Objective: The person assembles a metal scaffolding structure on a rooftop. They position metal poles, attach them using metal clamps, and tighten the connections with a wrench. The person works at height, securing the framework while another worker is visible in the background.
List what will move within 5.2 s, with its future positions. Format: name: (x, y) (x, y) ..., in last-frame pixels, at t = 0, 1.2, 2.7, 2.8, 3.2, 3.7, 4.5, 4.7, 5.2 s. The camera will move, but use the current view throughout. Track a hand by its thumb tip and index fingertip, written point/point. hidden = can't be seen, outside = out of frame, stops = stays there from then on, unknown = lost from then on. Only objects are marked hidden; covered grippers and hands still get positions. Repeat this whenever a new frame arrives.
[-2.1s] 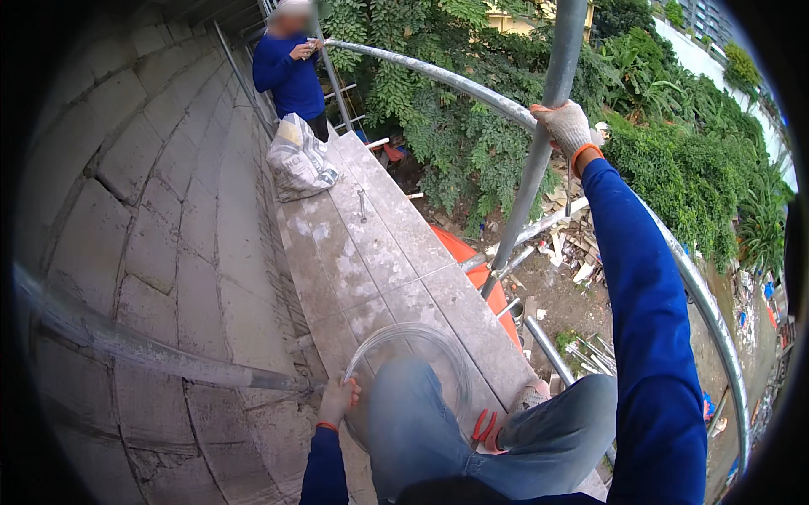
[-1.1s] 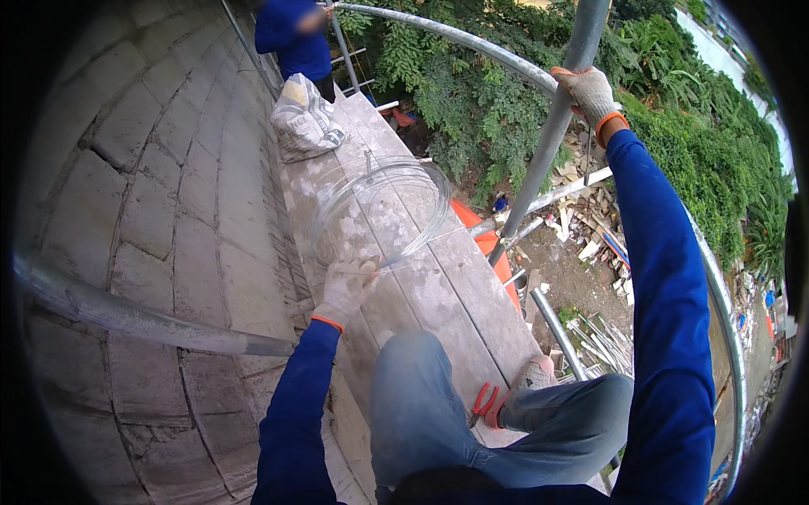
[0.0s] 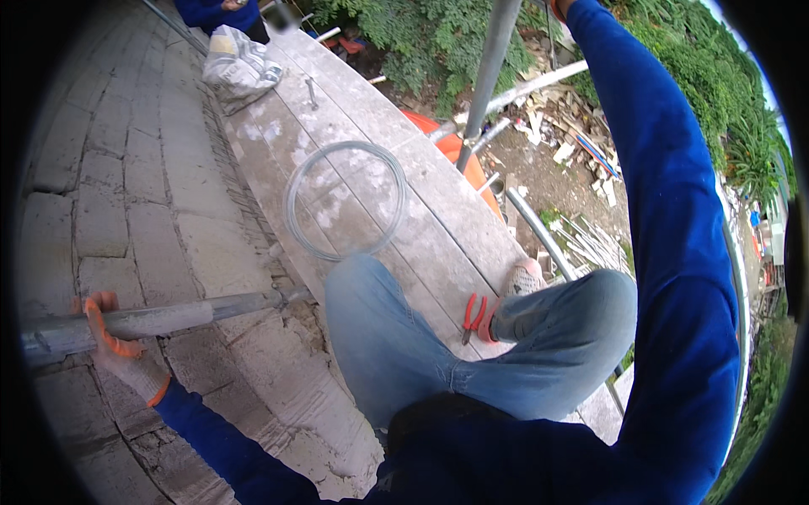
metal scaffolding clamp: hidden (293, 46) (345, 149) (350, 142) (343, 147) (329, 148) (300, 150) (283, 143) (333, 183)
dark steel socket wrench: (551, 38) (509, 136) hidden hidden hidden hidden hidden hidden (501, 241)
left hand: (96, 310)/(85, 302) (283, 255)/(233, 243) (324, 155)/(328, 160) (336, 147)/(342, 153) (354, 138)/(346, 150) (330, 130)/(327, 121) (301, 154)/(304, 155) (278, 151)/(290, 146) (325, 193)/(336, 198)
right hand: outside (520, 136)/(513, 128) (528, 165)/(518, 151) (526, 170)/(527, 166) (515, 178)/(519, 178) (504, 134)/(507, 138) (543, 236)/(527, 224) (523, 234)/(506, 231) (490, 259)/(475, 261)

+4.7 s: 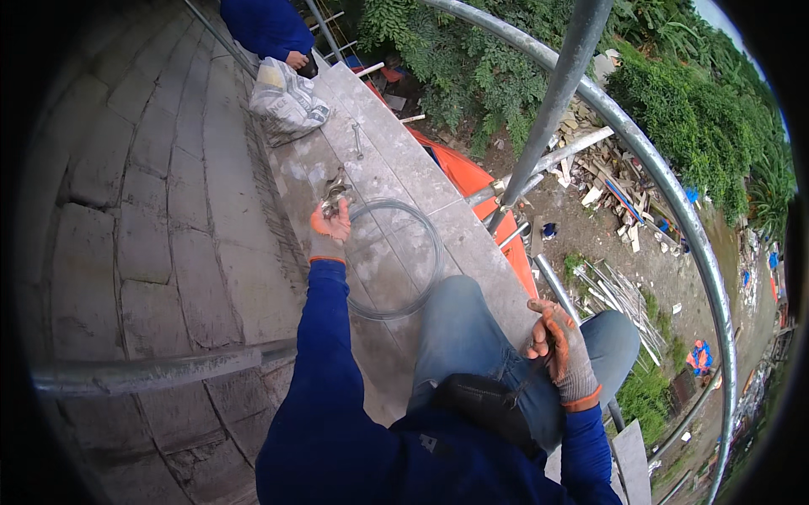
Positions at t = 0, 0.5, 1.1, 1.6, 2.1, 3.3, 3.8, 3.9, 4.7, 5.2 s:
metal scaffolding clamp: (335, 196) (379, 242) (421, 268) (471, 275) (484, 267) (512, 293) (466, 263) (452, 265) (445, 286) (486, 332)
dark steel socket wrench: hidden (525, 322) (456, 246) (506, 249) (511, 248) (555, 267) (540, 303) (561, 294) (565, 274) (468, 259)
left hand: (328, 199)/(339, 195) (369, 244)/(378, 249) (425, 297)/(426, 290) (451, 298)/(455, 291) (421, 286)/(414, 271) (476, 305)/(468, 278) (428, 283)/(451, 273) (424, 282)/(444, 274) (435, 294)/(441, 288) (466, 308)/(473, 314)
right hand: (544, 321)/(530, 314) (513, 337)/(501, 336) (451, 253)/(452, 248) (495, 254)/(484, 248) (514, 251)/(499, 247) (536, 273)/(527, 286) (551, 301)/(537, 297) (569, 297)/(557, 298) (560, 302)/(557, 286) (485, 296)/(497, 276)

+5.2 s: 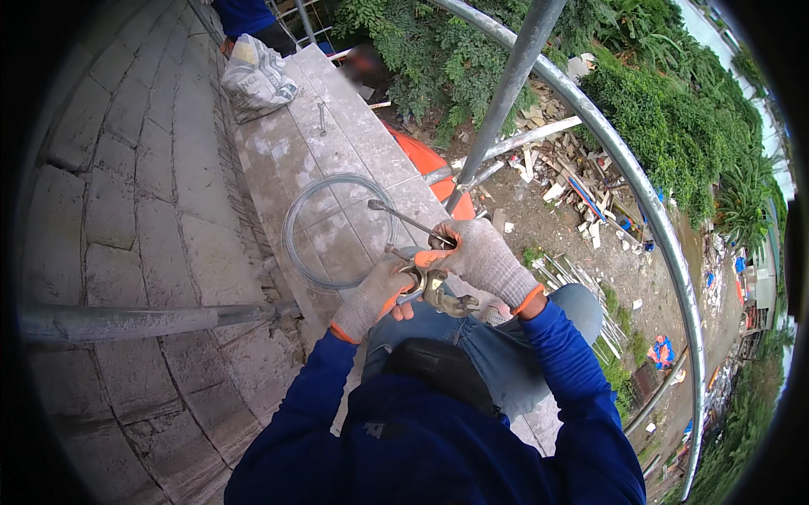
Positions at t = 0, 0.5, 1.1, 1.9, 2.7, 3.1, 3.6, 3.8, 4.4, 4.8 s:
metal scaffolding clamp: (431, 285) (424, 291) (417, 282) (408, 277) (423, 293) (419, 296) (422, 297) (421, 299) (414, 301) (414, 301)
dark steel socket wrench: (415, 223) (439, 247) (438, 252) (457, 224) (466, 213) (452, 233) (477, 218) (458, 223) (481, 231) (452, 242)
left hand: (414, 273)/(421, 281) (406, 266)/(411, 293) (396, 261)/(402, 279) (373, 251)/(435, 255) (404, 264)/(446, 274) (402, 277)/(441, 283) (406, 278)/(444, 287) (406, 278)/(445, 285) (402, 279)/(436, 287) (401, 279)/(436, 292)
right hand: (432, 259)/(443, 240) (460, 274)/(456, 258) (445, 269)/(438, 276) (456, 262)/(447, 252) (474, 265)/(458, 257) (470, 276)/(456, 262) (471, 273)/(454, 257) (468, 272)/(454, 257) (462, 271)/(449, 262) (453, 284)/(441, 267)

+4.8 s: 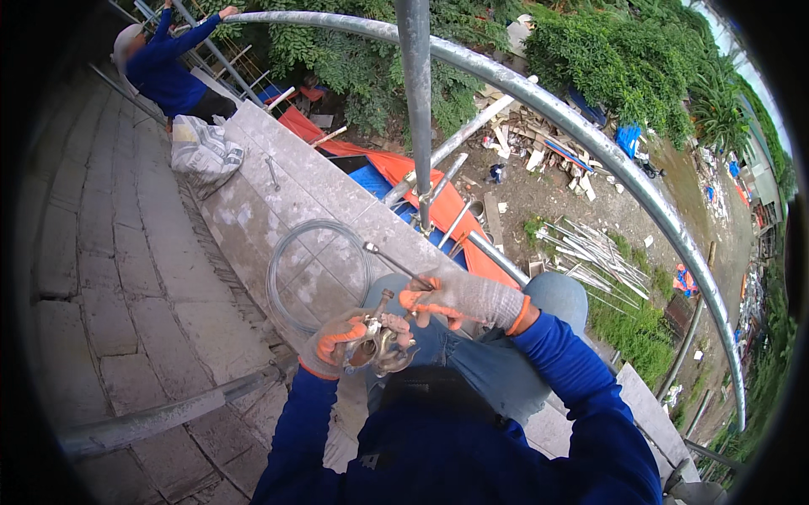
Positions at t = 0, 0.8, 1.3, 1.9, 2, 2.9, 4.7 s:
metal scaffolding clamp: (379, 343) (378, 352) (381, 317) (406, 291) (418, 287) (478, 237) (459, 252)
dark steel socket wrench: (406, 271) (393, 290) (421, 259) (432, 260) (438, 257) (510, 219) (475, 234)
left hand: (356, 329)/(402, 326) (361, 323)/(402, 323) (344, 297)/(389, 289) (358, 271)/(384, 265) (403, 267)/(407, 257) unknown
right hand: (416, 314)/(404, 298) (410, 309)/(391, 306) (414, 277)/(399, 274) (434, 276)/(416, 283) (438, 272)/(426, 282) (504, 221)/(491, 231) (480, 233)/(475, 244)

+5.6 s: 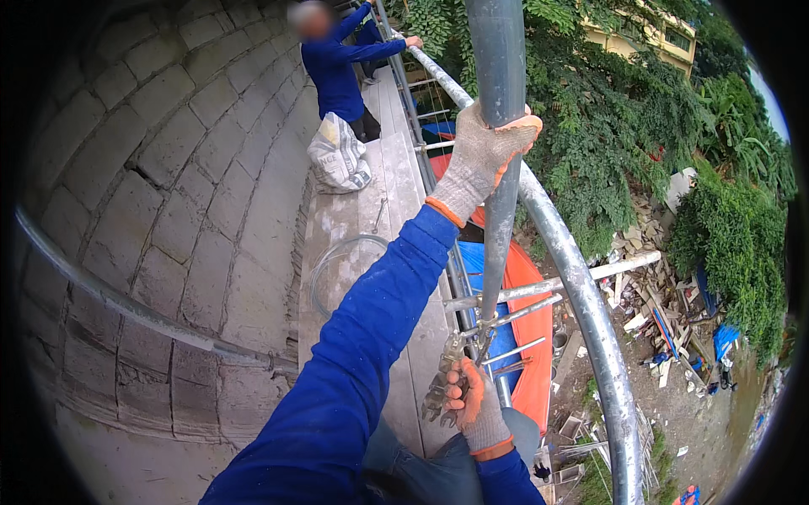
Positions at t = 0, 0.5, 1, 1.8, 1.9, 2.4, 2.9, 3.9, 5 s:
metal scaffolding clamp: (445, 376) (466, 354) (485, 341) (513, 343) (515, 331) (609, 265) (504, 188) (517, 233) (520, 245)
dark steel socket wrench: (480, 357) hidden hidden (568, 370) (598, 378) (741, 256) (570, 168) (570, 258) hidden
left hand: (537, 125)/(526, 111) (534, 128)/(521, 116) (540, 127)/(530, 114) (530, 186)/(539, 167) (526, 212)/(533, 195) (518, 269)/(529, 265) (485, 223)/(514, 229) (496, 208)/(534, 210) (520, 247)/(556, 261)
right hand: (464, 361)/(459, 367) (472, 328)/(469, 341) (490, 338)/(486, 346) (546, 358)/(527, 365) (574, 359)/(549, 359) (707, 255)/(670, 289) (576, 173)/(565, 183) (576, 232)/(564, 238) (545, 214)/(558, 204)

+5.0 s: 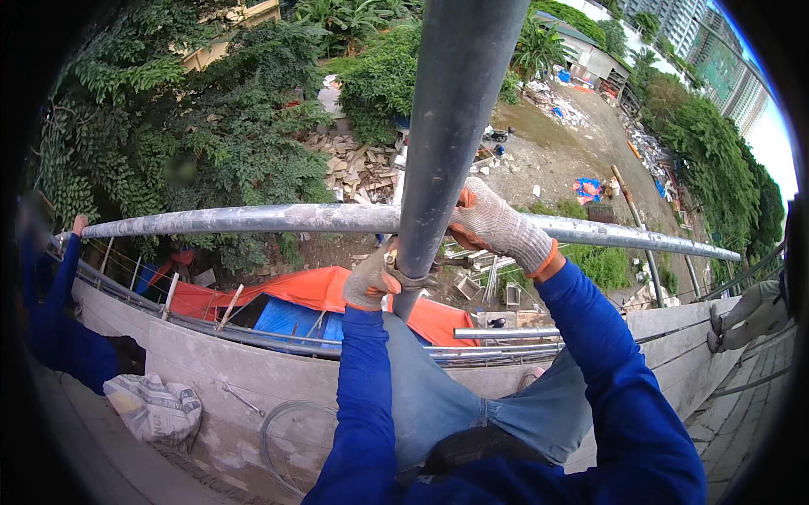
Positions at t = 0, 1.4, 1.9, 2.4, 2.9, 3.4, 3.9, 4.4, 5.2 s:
metal scaffolding clamp: (407, 263) (422, 233) (419, 239) (398, 263) (406, 262) (408, 258) (383, 263) (405, 263) (418, 257)
dark steel socket wrench: hidden (415, 137) (438, 193) (461, 253) (479, 267) (477, 316) (474, 310) (468, 320) (468, 279)
left hand: (396, 265)/(414, 238) (435, 291)/(413, 215) (427, 284)/(410, 216) (400, 282)/(390, 235) (405, 279)/(393, 234) (401, 267)/(394, 231) (366, 283)/(378, 244) (399, 277)/(391, 234) (425, 273)/(412, 220)
right hand: (427, 219)/(413, 201) (436, 154)/(420, 157) (478, 169)/(466, 160) (454, 267)/(468, 229) (442, 286)/(451, 270) (476, 324)/(466, 320) (467, 325)/(459, 329) (434, 341)/(444, 327) (455, 273)/(437, 288)

